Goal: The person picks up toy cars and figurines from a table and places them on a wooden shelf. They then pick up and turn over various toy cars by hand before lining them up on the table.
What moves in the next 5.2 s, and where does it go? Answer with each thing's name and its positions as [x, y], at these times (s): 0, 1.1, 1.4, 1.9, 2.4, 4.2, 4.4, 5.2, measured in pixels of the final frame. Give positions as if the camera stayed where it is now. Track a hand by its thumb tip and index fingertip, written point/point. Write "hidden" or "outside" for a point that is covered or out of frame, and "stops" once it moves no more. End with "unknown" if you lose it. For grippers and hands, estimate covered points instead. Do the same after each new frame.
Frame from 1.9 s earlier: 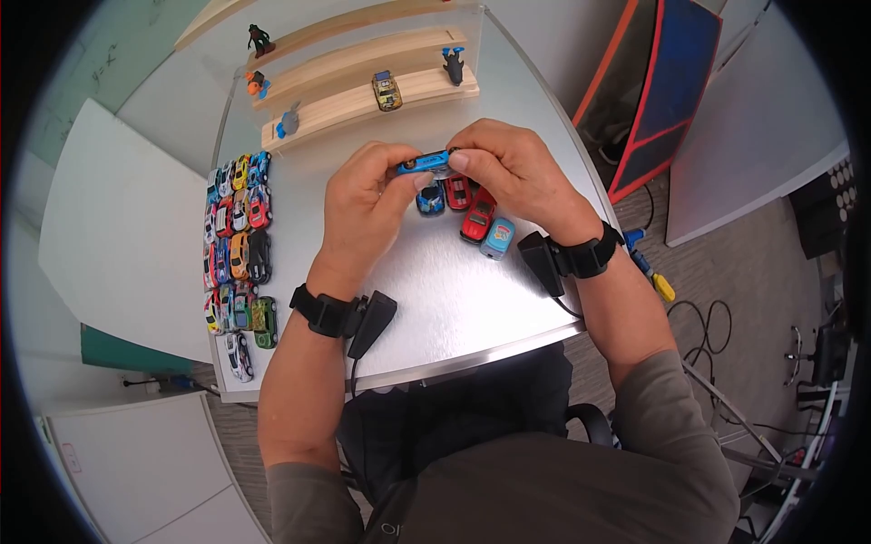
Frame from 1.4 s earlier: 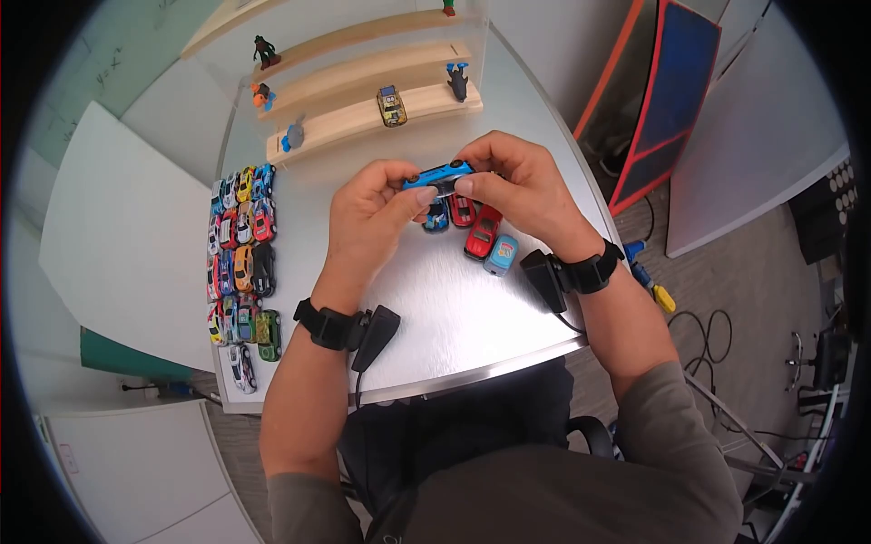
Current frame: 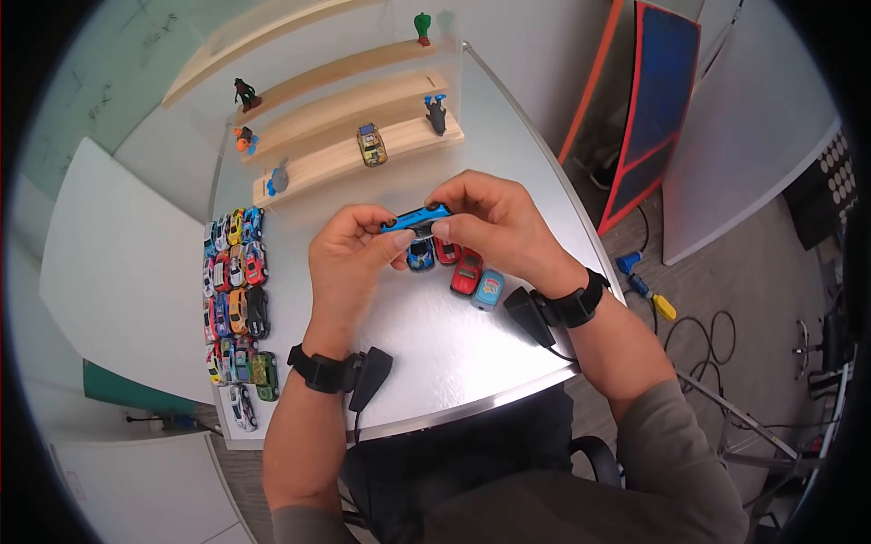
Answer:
light blue toy sports car: [415, 220] [418, 225] [417, 222] [418, 223] [415, 233] [352, 247] [323, 284] [323, 284]
left hand: [402, 234]/[393, 216] [408, 234]/[403, 223] [405, 232]/[397, 220] [407, 232]/[406, 219] [423, 248]/[417, 218] [329, 241]/[346, 223] [321, 234]/[336, 222] [496, 497]/[537, 460]

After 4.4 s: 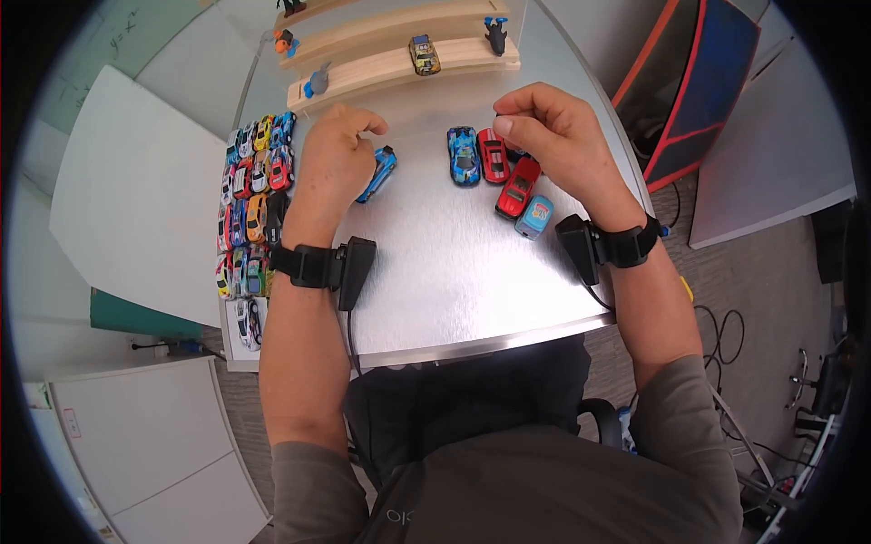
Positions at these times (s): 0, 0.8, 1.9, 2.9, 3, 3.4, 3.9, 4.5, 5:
light blue toy sports car: [377, 174] [377, 174] [377, 174] [377, 174] [377, 174] [377, 174] [377, 174] [385, 174] [431, 144]
left hand: [358, 139]/[377, 127] [579, 437]/[621, 393] outside outside outside outside [582, 433]/[605, 390] [372, 199]/[388, 162] [415, 158]/[434, 123]

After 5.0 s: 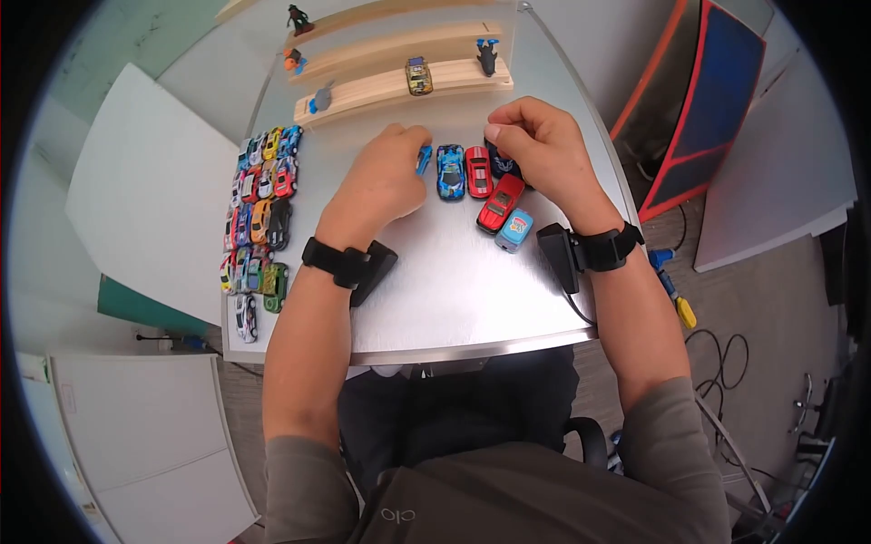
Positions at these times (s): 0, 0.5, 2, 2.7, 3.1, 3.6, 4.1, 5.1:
light blue toy sports car: [423, 160] [436, 147] [445, 154] [444, 153] [458, 159] [459, 158] stops
left hand: [406, 173]/[425, 140] [418, 165]/[434, 128] [412, 142]/[452, 135] [408, 140]/[449, 132] [430, 155]/[457, 135] [435, 160]/[456, 134] [443, 163]/[457, 134] [441, 163]/[454, 134]
right hand: [488, 127]/[491, 125] [479, 143]/[477, 118] [476, 143]/[478, 140] [478, 137]/[477, 136] [477, 148]/[474, 137] [486, 132]/[474, 133] [480, 137]/[471, 132] [492, 121]/[472, 126]

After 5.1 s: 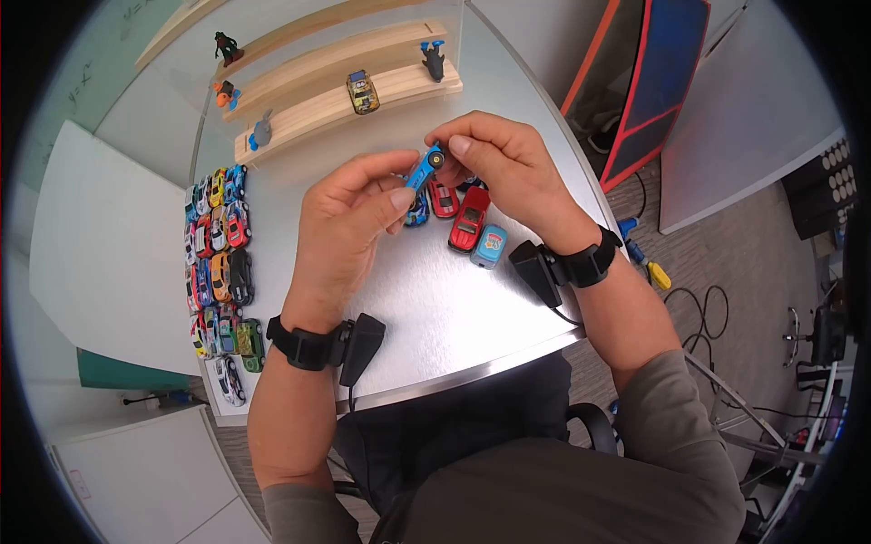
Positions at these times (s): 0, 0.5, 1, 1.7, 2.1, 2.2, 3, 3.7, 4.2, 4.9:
light blue toy sports car: [422, 174] [421, 173] [417, 175] [412, 175] [414, 176] [416, 178] [375, 194] [376, 184] [374, 183] [384, 186]
left hand: [404, 194]/[412, 157] [403, 195]/[409, 156] [385, 179]/[409, 153] [371, 174]/[405, 152] [376, 172]/[405, 155] [381, 176]/[404, 157] [378, 219]/[366, 174] [369, 212]/[357, 181] [370, 209]/[356, 183] [378, 216]/[358, 200]
right hand: [453, 138]/[430, 144] [442, 166]/[425, 146] [447, 155]/[431, 145] [451, 143]/[434, 146] [441, 161]/[433, 150] stops

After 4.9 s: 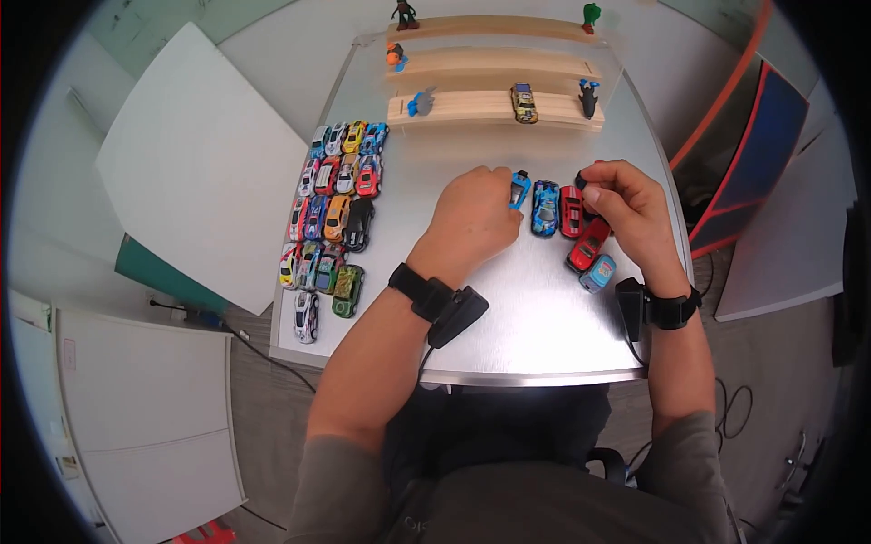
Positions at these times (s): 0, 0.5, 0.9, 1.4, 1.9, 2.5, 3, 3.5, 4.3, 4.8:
red and white toy car with black underside: [369, 175] [369, 175] [413, 180] [481, 189] [556, 204] [557, 207] [557, 207] [557, 205] [557, 211] [554, 212]
left hand: [513, 216]/[499, 196] [495, 195]/[471, 178] [384, 175]/[367, 158] [391, 171]/[394, 155] [562, 200]/[570, 172] stops
right hand: [588, 190]/[581, 176] [590, 189]/[583, 176] [589, 189]/[580, 177] [590, 189]/[583, 179] [589, 201]/[583, 178] [591, 189]/[582, 183] [595, 185]/[584, 185] [598, 185]/[583, 185] [580, 213]/[574, 186] [583, 199]/[572, 187]

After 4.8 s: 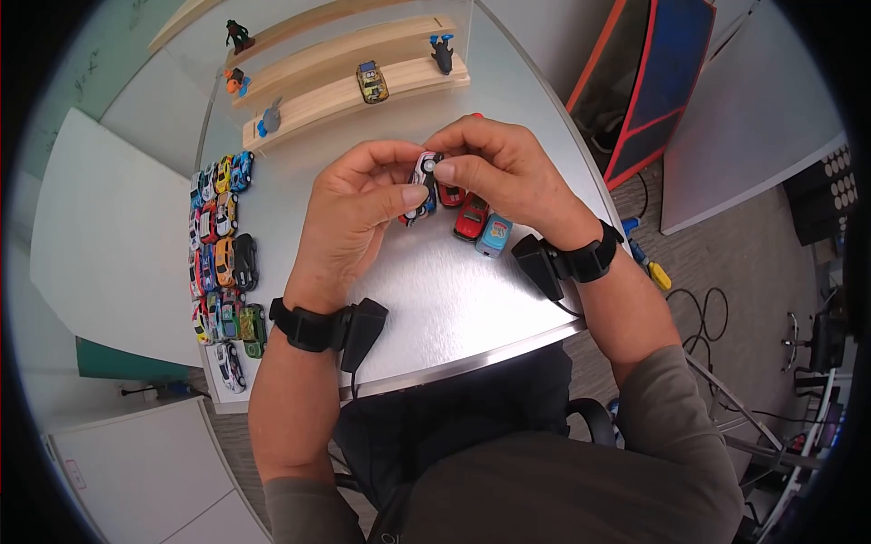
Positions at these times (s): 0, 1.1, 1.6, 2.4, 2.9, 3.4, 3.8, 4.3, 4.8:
red and white toy car with black underside: [422, 186] [421, 189] [427, 172] [426, 170] [428, 168] [434, 159] stops
left hand: [419, 193]/[420, 149] [404, 172]/[416, 159] [393, 168]/[405, 157] [387, 170]/[406, 153] [388, 167]/[406, 151] [463, 362]/[480, 353] [391, 539]/[397, 531] outside outside/[413, 540]
right hand: [438, 165]/[425, 155] [437, 169]/[434, 164] [444, 154]/[444, 152] [445, 147]/[445, 152] [443, 148]/[446, 152] [452, 140]/[459, 155] stops

